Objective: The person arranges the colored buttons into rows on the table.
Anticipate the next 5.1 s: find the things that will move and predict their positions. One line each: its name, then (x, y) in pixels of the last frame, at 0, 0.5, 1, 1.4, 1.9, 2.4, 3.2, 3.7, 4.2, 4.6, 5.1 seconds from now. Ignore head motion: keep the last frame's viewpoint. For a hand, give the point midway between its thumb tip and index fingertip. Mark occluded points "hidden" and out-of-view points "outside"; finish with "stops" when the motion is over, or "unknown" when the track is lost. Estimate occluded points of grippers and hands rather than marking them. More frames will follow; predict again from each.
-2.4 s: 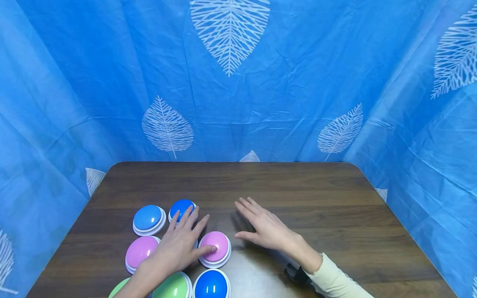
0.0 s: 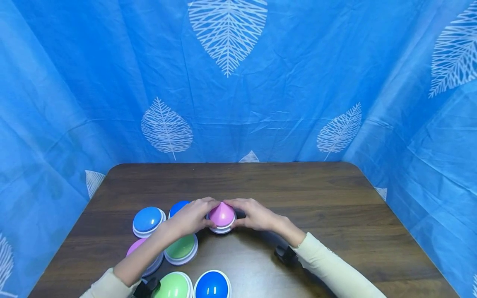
dark blue button with white base: (212, 287) (212, 287) (212, 287) (212, 287) (212, 287) (212, 287) (212, 287) (212, 285) (215, 278) (224, 249) (242, 223)
left hand: (221, 216) (221, 210) (222, 211) (223, 210) (220, 208) (217, 237) (211, 285) (210, 293) (212, 283) (222, 252) (240, 225)
right hand: (227, 214) (228, 209) (229, 209) (229, 209) (229, 208) (226, 234) (223, 282) (217, 288) (219, 279) (229, 248) (249, 223)

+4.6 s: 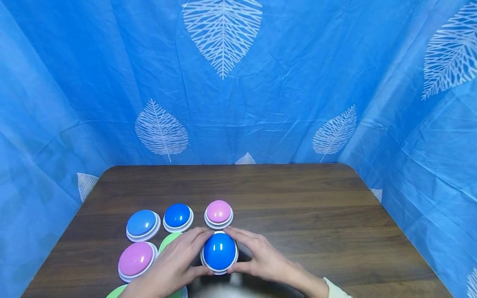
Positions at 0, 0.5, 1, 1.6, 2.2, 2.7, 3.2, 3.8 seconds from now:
dark blue button with white base: (219, 252) (238, 226) (250, 215) stops
left hand: (217, 255) (235, 228) (247, 216) (247, 211) (245, 213) (245, 213) (237, 213) (196, 258)
right hand: (225, 251) (245, 226) (256, 215) (254, 209) (251, 210) (252, 210) (252, 208) (224, 238)

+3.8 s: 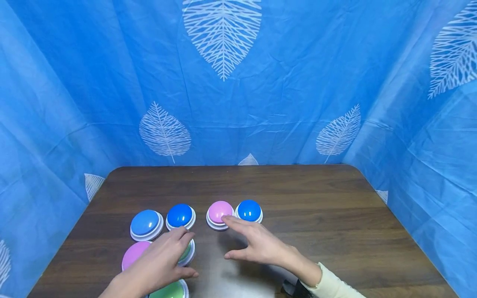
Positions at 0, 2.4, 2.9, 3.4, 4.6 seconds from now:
green button with white base: (169, 291) (171, 284) (186, 254) (213, 225) (271, 209)
left hand: (197, 258) (165, 293) (184, 259) (212, 228) (269, 213)
right hand: (224, 239) (179, 287) (196, 253) (222, 224) (277, 211)

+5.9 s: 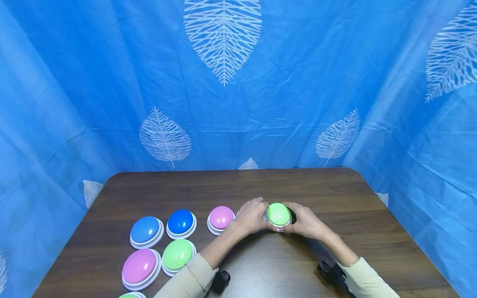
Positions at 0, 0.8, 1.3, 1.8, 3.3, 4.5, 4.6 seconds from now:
dark blue button with white base: (181, 223) (181, 223) (181, 223) (181, 223) (181, 220) (276, 206) (283, 206)
left hand: (274, 223) (271, 222) (269, 217) (229, 210) (179, 222) (273, 208) (279, 209)
right hand: (282, 218) (279, 218) (275, 211) (240, 209) (184, 219) (281, 208) (287, 208)

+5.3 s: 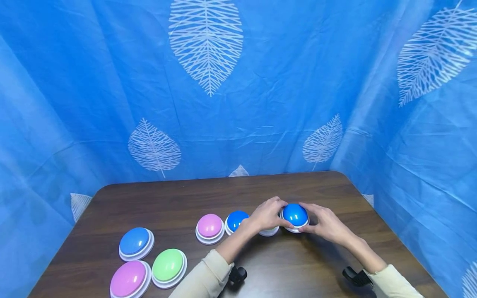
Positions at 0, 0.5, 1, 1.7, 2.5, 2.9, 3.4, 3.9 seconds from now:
green button with white base: (169, 267) (169, 267) (169, 267) (169, 267) (165, 265) (166, 263) (169, 261) (196, 261)
left hand: (293, 217) (291, 220) (290, 220) (240, 225) (167, 274) (162, 273) (169, 268) (195, 266)
right hand: (300, 217) (297, 220) (297, 219) (253, 217) (175, 268) (171, 262) (175, 260) (200, 263)

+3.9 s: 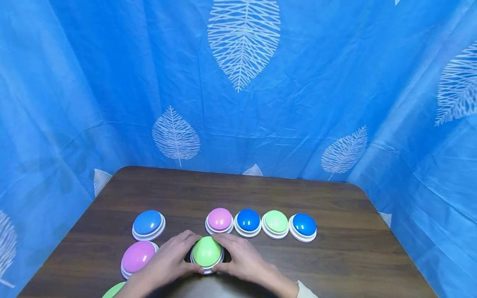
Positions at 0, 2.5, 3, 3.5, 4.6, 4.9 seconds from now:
green button with white base: (207, 253) (222, 254) stops
green button with white base: (116, 291) (123, 297) outside (153, 284) (251, 249) (259, 251)
right hand: (211, 255) outside outside (156, 284) (252, 253) (262, 253)

